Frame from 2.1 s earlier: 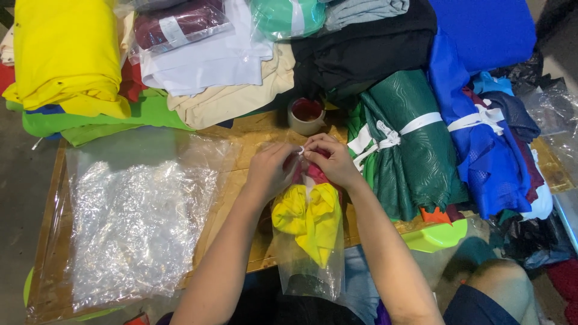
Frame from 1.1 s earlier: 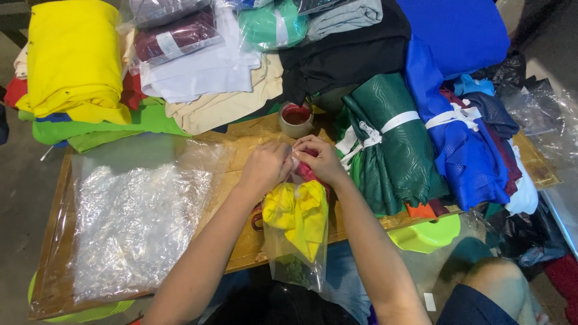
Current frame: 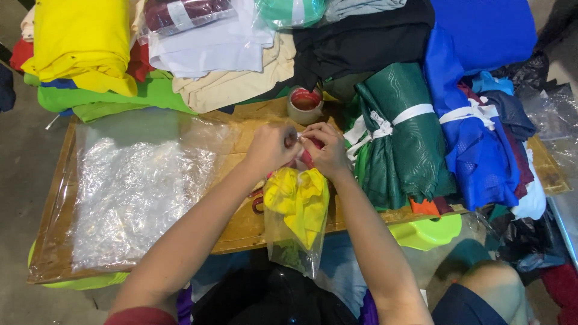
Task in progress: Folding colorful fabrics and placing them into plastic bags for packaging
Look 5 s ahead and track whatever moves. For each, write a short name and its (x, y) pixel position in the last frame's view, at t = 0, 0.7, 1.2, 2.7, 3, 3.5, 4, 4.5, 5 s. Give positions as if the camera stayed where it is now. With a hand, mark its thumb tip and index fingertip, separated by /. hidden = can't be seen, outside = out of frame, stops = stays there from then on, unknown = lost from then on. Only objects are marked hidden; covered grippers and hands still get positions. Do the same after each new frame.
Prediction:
left hand: (297, 145)/(293, 142) (301, 144)/(295, 142) (298, 143)/(296, 143) (289, 136)/(291, 134) (294, 139)/(289, 138) (299, 145)/(291, 142) (286, 142)/(286, 138) (288, 137)/(289, 136) (279, 126)/(278, 130)

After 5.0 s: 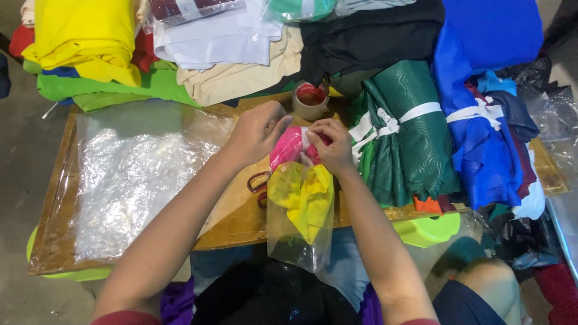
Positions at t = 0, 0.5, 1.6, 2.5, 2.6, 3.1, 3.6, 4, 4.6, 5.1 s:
left hand: (287, 120)/(286, 124) (262, 178)/(267, 176) (276, 241)/(283, 245) (231, 202)/(247, 198) (229, 202)/(247, 197) (239, 208)/(255, 199) (261, 188)/(270, 183) (284, 176)/(291, 170) (280, 166)/(282, 161) (280, 164)/(284, 164)
right hand: (309, 133)/(308, 135) (278, 162)/(271, 153) (251, 187)/(251, 172) (222, 212)/(219, 197) (225, 209)/(220, 197) (269, 185)/(270, 183) (332, 199)/(332, 205) (377, 209)/(378, 209) (387, 215)/(385, 228) (393, 179)/(394, 169)

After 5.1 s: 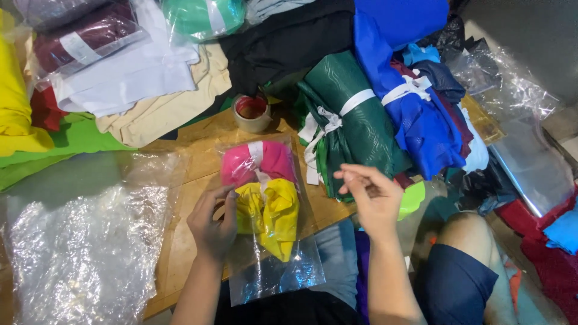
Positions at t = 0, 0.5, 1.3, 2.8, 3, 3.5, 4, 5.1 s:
clear plastic bag with pink and yellow fabric: (266, 209) (266, 209) (262, 211) (263, 210) (263, 209) (261, 208) (260, 208) (241, 210)
left hand: (231, 190)/(235, 189) (235, 191)/(236, 188) (247, 195)/(236, 186) (249, 195)/(233, 182) (247, 195)/(233, 182) (248, 195)/(234, 182) (247, 195)/(233, 182) (236, 213)/(236, 193)
right hand: (345, 175)/(343, 165) (358, 173)/(378, 170) (319, 195)/(322, 175) (299, 180)/(296, 190) (297, 180)/(294, 189) (288, 182)/(288, 172) (286, 184)/(286, 174) (246, 204)/(254, 154)

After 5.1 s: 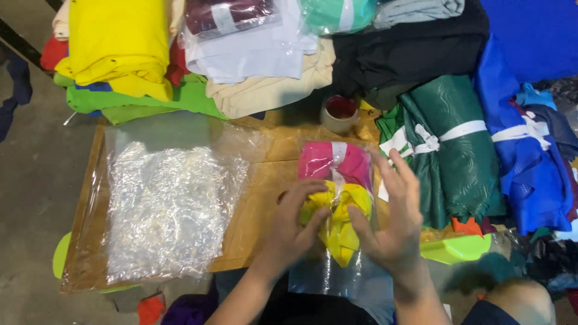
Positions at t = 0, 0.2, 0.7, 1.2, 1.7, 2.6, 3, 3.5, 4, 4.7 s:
clear plastic bag with pink and yellow fabric: (337, 209) (317, 209) (317, 209) (333, 212) (329, 208) (253, 180) (267, 180) (280, 182) stops
red-handled scissors: (284, 196) (284, 196) (284, 196) (284, 196) (284, 196) (319, 199) (320, 199) (334, 180) (352, 174) (367, 183)
left hand: (329, 209)/(328, 190) (318, 257)/(340, 229) (301, 249)/(300, 254) (311, 230)/(300, 212) (307, 240)/(304, 214) (289, 233)/(271, 205) (286, 231)/(276, 210) (315, 254)/(314, 227) (314, 252)/(311, 228) (310, 249)/(303, 225)
right hand: (349, 205)/(373, 160) (316, 265)/(316, 189) (332, 240)/(324, 191) (371, 227)/(380, 195) (361, 209)/(370, 182) (338, 198)/(324, 179) (329, 202)/(327, 191) (346, 192)/(346, 180) (361, 182)/(367, 174) (379, 186)/(384, 174)

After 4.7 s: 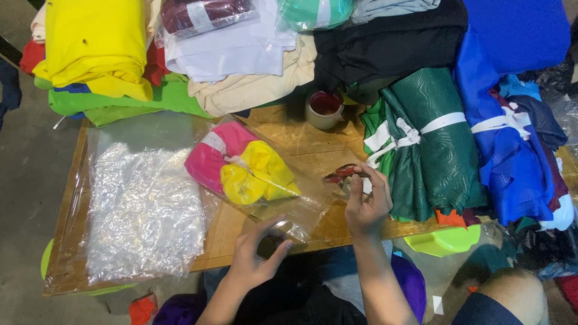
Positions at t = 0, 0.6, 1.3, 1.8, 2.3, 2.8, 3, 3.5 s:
clear plastic bag with pink and yellow fabric: (255, 176) (251, 177) (249, 174) (249, 176) (248, 177) (251, 174) (252, 175) (243, 178)
red-handled scissors: (348, 175) (340, 161) (337, 176) stops
left hand: (290, 243)/(282, 218) (287, 238)/(288, 233) (277, 230)/(279, 229) (314, 242)/(312, 227) (301, 245)/(291, 258) (274, 224)/(275, 213) (289, 236)/(288, 229) (255, 227)/(248, 207)
right hand: (358, 177)/(362, 166) (328, 160)/(326, 145) (316, 196)/(310, 200) (293, 220)/(279, 203) (270, 185)/(265, 159) (278, 199)/(273, 194) (277, 206)/(266, 192) (323, 204)/(313, 199)

